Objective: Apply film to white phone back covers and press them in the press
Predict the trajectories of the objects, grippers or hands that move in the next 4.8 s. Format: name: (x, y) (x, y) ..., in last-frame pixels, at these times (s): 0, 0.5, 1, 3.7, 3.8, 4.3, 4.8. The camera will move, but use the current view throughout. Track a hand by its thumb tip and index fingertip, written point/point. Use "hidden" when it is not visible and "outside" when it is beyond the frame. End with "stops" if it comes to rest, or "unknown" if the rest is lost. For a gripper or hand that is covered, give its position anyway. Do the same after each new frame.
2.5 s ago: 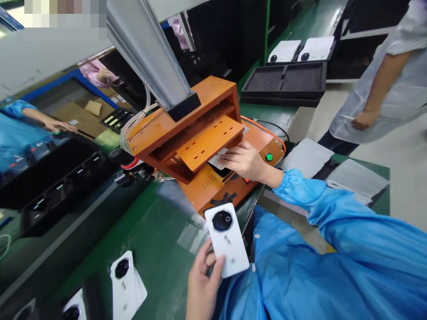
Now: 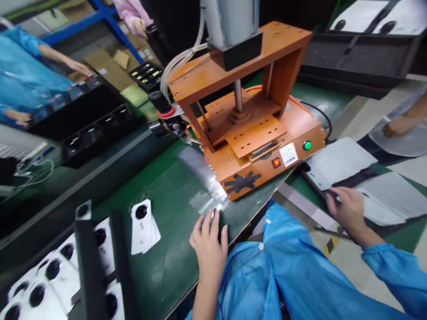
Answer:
white phone back cover: (338, 199) (364, 206) stops
white phone back cover: (141, 227) (141, 227) (141, 227) (193, 237) (199, 237) stops
clear film piece: hidden (205, 211) (198, 209) (222, 224) (221, 224) (185, 224) (188, 224)
left hand: (225, 230)/(223, 217) (204, 227)/(203, 218) (201, 217)/(202, 213) (187, 250)/(187, 240) (194, 250)/(190, 240) (213, 260)/(201, 241) (217, 256)/(203, 240)
right hand: (326, 198)/(325, 191) (216, 219)/(213, 218) (205, 218)/(202, 215) (229, 224)/(229, 223) (231, 222)/(229, 223) (194, 218)/(194, 222) (189, 216)/(190, 218)

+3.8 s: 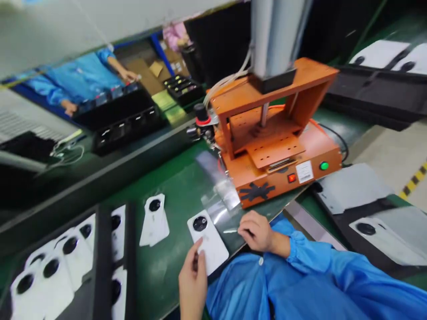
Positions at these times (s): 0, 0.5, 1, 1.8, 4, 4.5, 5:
white phone back cover: hidden hidden hidden hidden hidden (340, 146) (287, 227)
white phone back cover: (207, 241) (207, 239) (207, 239) (207, 239) (319, 247) (322, 183) (264, 154)
clear film piece: (231, 231) (197, 225) (198, 226) (198, 225) hidden hidden hidden
left hand: (202, 253)/(198, 242) (217, 268)/(208, 246) (222, 265)/(210, 245) (221, 263)/(209, 245) (257, 184)/(249, 177) (283, 144)/(270, 143) (247, 234)/(246, 240)
right hand: (241, 231)/(239, 232) (206, 221)/(206, 225) (200, 218)/(201, 221) (202, 219)/(203, 221) (403, 286)/(375, 268) (356, 205)/(349, 200) (279, 157)/(269, 159)

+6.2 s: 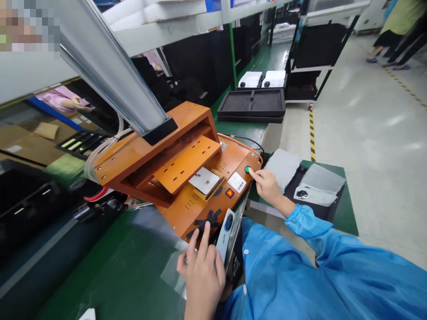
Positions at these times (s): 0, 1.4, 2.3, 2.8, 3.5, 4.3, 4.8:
white phone back cover: (225, 235) hidden (308, 194) stops
white phone back cover: outside outside outside outside outside outside (189, 301)
clear film piece: hidden hidden (164, 280) (164, 280) (181, 291) (166, 302) (157, 304)
left hand: (215, 251)/(217, 258) (204, 302)/(193, 283) (171, 284)/(169, 279) (169, 287)/(169, 280) (163, 282)/(142, 270) outside outside/(187, 319)

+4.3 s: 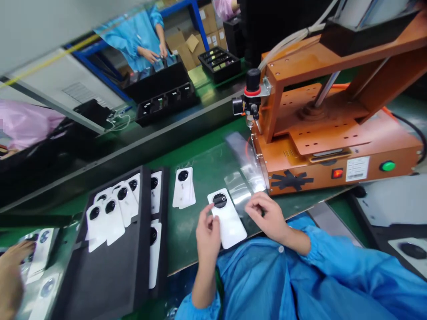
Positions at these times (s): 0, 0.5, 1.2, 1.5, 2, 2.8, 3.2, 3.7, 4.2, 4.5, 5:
white phone back cover: (227, 218) (237, 216) (237, 216) (237, 216) (237, 216) (232, 218) (254, 211) (379, 215) (390, 206) (400, 205) (404, 203)
clear film piece: (240, 204) (228, 200) (225, 204) (225, 205) (225, 204) hidden hidden hidden hidden hidden hidden
left hand: (214, 214)/(210, 204) (248, 245)/(236, 224) (248, 241)/(235, 221) (248, 241)/(235, 221) (247, 241)/(236, 221) (241, 242)/(235, 225) unknown
right hand: (247, 208)/(247, 210) (232, 194)/(232, 197) (227, 199)/(229, 202) (227, 199)/(229, 202) (227, 199)/(229, 202) (252, 241)/(239, 231) (290, 237)/(272, 226) outside outside outside outside

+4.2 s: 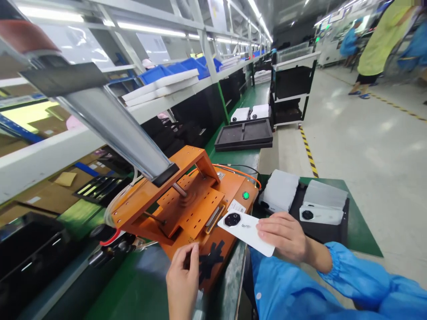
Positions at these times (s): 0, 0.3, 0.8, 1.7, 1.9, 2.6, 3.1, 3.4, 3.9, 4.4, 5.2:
white phone back cover: hidden hidden (209, 213) (234, 309) (241, 308) (230, 272) (250, 282) (291, 222) (316, 215) (305, 219) (305, 219)
white phone back cover: (247, 230) (250, 224) (252, 218) (201, 212) (201, 210) (208, 214) (208, 214) (208, 214) hidden hidden hidden
left hand: (197, 248)/(197, 247) (197, 243)/(197, 243) (199, 227)/(195, 225) outside outside (221, 292)/(224, 302) (238, 312)/(245, 312) (263, 311)/(259, 287) outside outside outside
right hand: (272, 240)/(260, 235) (274, 235)/(263, 231) (276, 227)/(263, 225) (207, 209)/(201, 210) (208, 209)/(204, 213) (257, 202)/(248, 195) (269, 266)/(255, 253) (293, 222)/(292, 223) (314, 214)/(317, 213) (261, 259)/(253, 259) outside

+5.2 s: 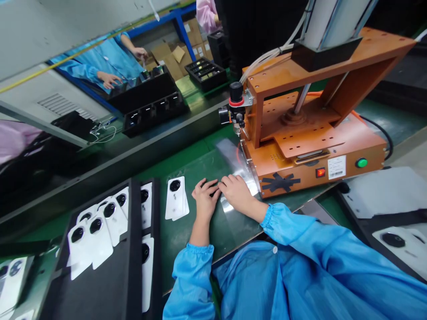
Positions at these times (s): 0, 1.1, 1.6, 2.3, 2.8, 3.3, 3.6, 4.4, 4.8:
white phone back cover: (175, 197) (175, 196) (231, 219) (231, 216) (231, 216) (231, 216) (231, 216) (231, 213) (297, 218)
clear film piece: (220, 186) (237, 219) (223, 206) (220, 206) (221, 206) (221, 207) (221, 206) hidden hidden
left hand: (219, 188)/(220, 187) (173, 194)/(165, 193) (223, 223)/(201, 213) (243, 240)/(233, 224) (243, 240)/(233, 224) (243, 240)/(233, 223) (243, 240)/(233, 224) (234, 241)/(230, 225) (255, 189)/(255, 188)
right hand: (223, 189)/(221, 187) (244, 215)/(243, 215) (233, 200)/(233, 204) (221, 203)/(223, 206) (221, 199)/(223, 202) (222, 199)/(223, 202) (223, 199)/(223, 200) (244, 229)/(235, 224) (341, 242)/(330, 230)

